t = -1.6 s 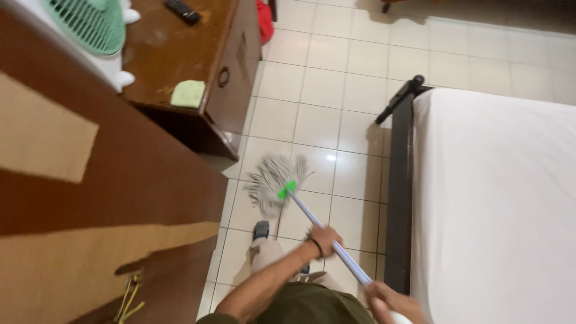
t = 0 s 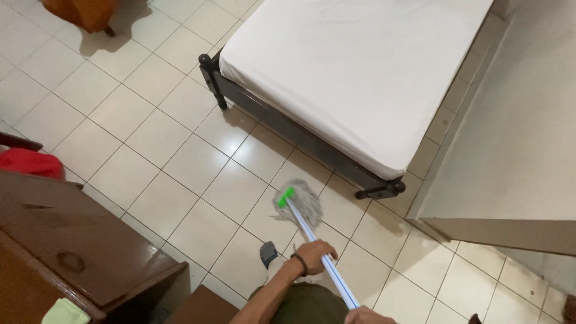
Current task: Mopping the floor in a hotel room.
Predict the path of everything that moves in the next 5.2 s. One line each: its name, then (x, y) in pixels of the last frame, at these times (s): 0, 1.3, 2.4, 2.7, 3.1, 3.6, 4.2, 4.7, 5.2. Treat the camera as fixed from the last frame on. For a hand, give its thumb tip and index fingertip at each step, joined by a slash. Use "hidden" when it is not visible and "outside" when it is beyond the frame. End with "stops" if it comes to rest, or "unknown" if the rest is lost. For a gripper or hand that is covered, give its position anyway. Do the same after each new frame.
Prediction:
string mop with green clamp and pale blue handle: (288, 199) (396, 251) (370, 215) (328, 191) (263, 132) (358, 219) (256, 162) (383, 254) (271, 190)
left hand: (324, 266)/(334, 257) (388, 308)/(402, 311) (359, 274)/(367, 276) (341, 267)/(344, 264) (308, 225)/(310, 222) (347, 280)/(357, 284) (299, 241)/(306, 239) outside (306, 266)/(312, 260)

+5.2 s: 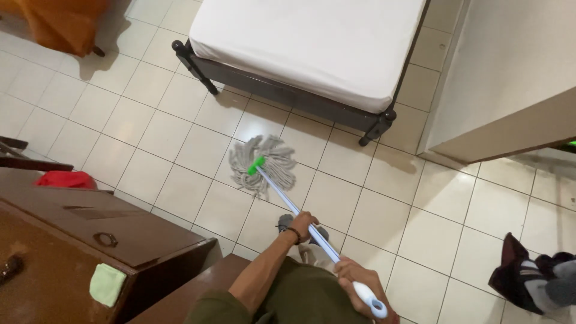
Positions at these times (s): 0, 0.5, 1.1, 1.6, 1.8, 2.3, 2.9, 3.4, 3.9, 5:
string mop with green clamp and pale blue handle: (258, 167) (337, 226) (213, 178) (294, 205) (283, 202) (186, 164) (271, 188) (196, 156) (318, 176) (320, 151)
left hand: (313, 233)/(318, 226) (362, 272)/(371, 269) (281, 225)/(289, 219) (323, 248)/(335, 244) (313, 251)/(323, 249) (269, 218)/(270, 215) (308, 243)/(322, 235) (280, 214)/(281, 207) (326, 227)/(338, 225) (344, 209)/(353, 205)
right hand: (344, 279)/(347, 285) (358, 304)/(371, 308) (289, 264)/(301, 270) (278, 265)/(298, 275) (269, 266)/(290, 275) (265, 256)/(281, 266) (262, 270)/(286, 276) (280, 242)/(290, 253) (270, 236)/(293, 240) (312, 179)/(330, 191)

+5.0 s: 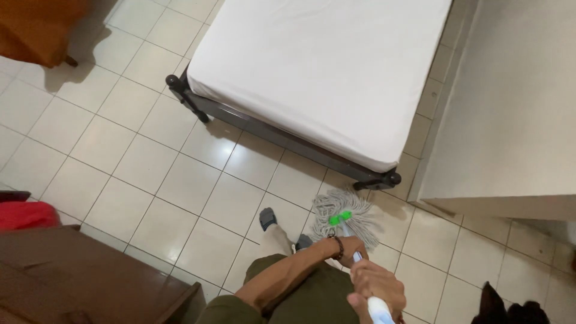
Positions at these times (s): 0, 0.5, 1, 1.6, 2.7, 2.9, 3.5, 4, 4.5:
string mop with green clamp and pale blue handle: (341, 220) (222, 161) (335, 220) (212, 139) (215, 149) (277, 186) (174, 173) (234, 203) (181, 199)
left hand: (356, 270)/(366, 266) (283, 227)/(293, 223) (355, 254)/(358, 253) (291, 195)/(296, 192) (294, 199)/(299, 191) (336, 219)/(342, 214) (265, 199)/(257, 179) (308, 218)/(307, 207) (266, 206)/(264, 203)
right hand: (351, 296)/(366, 302) (318, 265)/(326, 272) (307, 266)/(328, 275) (307, 238)/(315, 244) (302, 243)/(317, 252) (327, 242)/(346, 252) (274, 228)/(283, 234) (292, 237)/(295, 248) (261, 263)/(273, 268)

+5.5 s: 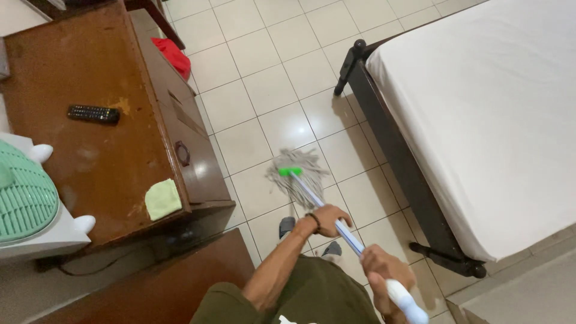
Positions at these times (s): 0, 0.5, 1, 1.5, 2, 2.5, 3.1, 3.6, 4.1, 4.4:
string mop with green clamp and pale blue handle: (292, 173) (286, 180) (337, 216) (247, 167) (354, 210) (313, 147) (388, 224) (319, 115) (372, 219) (325, 135)
left hand: (340, 236)/(348, 227) (349, 246)/(354, 244) (370, 277)/(365, 276) (317, 229)/(321, 226) (378, 266)/(385, 265) (339, 221)/(344, 220) (385, 260)/(393, 262) (347, 200)/(353, 199) (378, 262)/(386, 262) (367, 199)/(381, 200)
right hand: (369, 272)/(372, 281) (398, 286)/(404, 306) (386, 312)/(404, 321) (369, 260)/(371, 276) (398, 280)/(404, 303) (373, 258)/(378, 270) (388, 241)/(398, 260) (383, 223)/(386, 237) (372, 214)/(383, 229) (420, 192)/(425, 213)

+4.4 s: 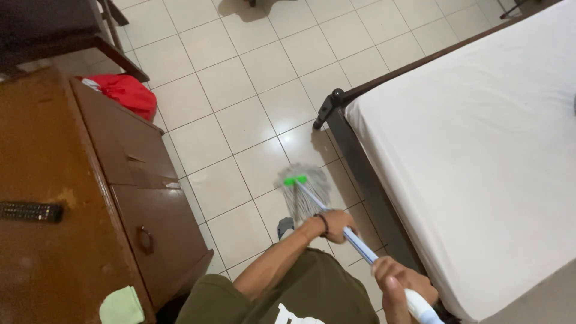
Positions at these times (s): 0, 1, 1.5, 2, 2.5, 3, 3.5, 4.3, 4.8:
string mop with green clamp and pale blue handle: (297, 183) (205, 194) (210, 248) (203, 280) (189, 240) (218, 273) (156, 192) (156, 176) (169, 183)
left hand: (343, 237)/(356, 237) (283, 203)/(283, 199) (279, 206)/(275, 200) (276, 219)/(272, 214) (268, 187)/(265, 184) (283, 207)/(278, 199) (243, 156)/(238, 158) (246, 154)/(244, 144) (254, 146)/(246, 141)
right hand: (392, 279)/(397, 299) (315, 230)/(332, 229) (313, 197)/(325, 187) (305, 200)/(317, 191) (297, 181)/(307, 170) (287, 174)/(308, 169) (257, 181)/(271, 172) (266, 124)/(281, 127) (261, 102)/(276, 98)

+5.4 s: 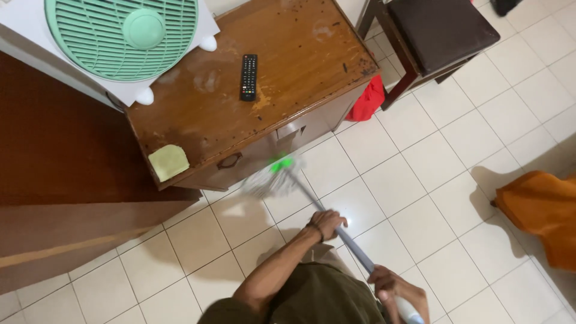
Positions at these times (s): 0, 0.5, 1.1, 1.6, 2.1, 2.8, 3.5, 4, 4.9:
string mop with green clamp and pale blue handle: (284, 167) (258, 188) (241, 219) (275, 214) (190, 298) (296, 239) (301, 241) (284, 225) (320, 145)
left hand: (331, 232)/(343, 228) (320, 248)/(331, 246) (308, 266)/(316, 266) (328, 275)/(332, 276) (273, 313)/(276, 306) (347, 284)/(356, 279) (352, 290)/(366, 288) (334, 267)/(346, 265) (329, 212)/(335, 213)
right hand: (378, 286)/(381, 298) (376, 315)/outside outside outside outside outside outside outside (303, 265)/(316, 270)

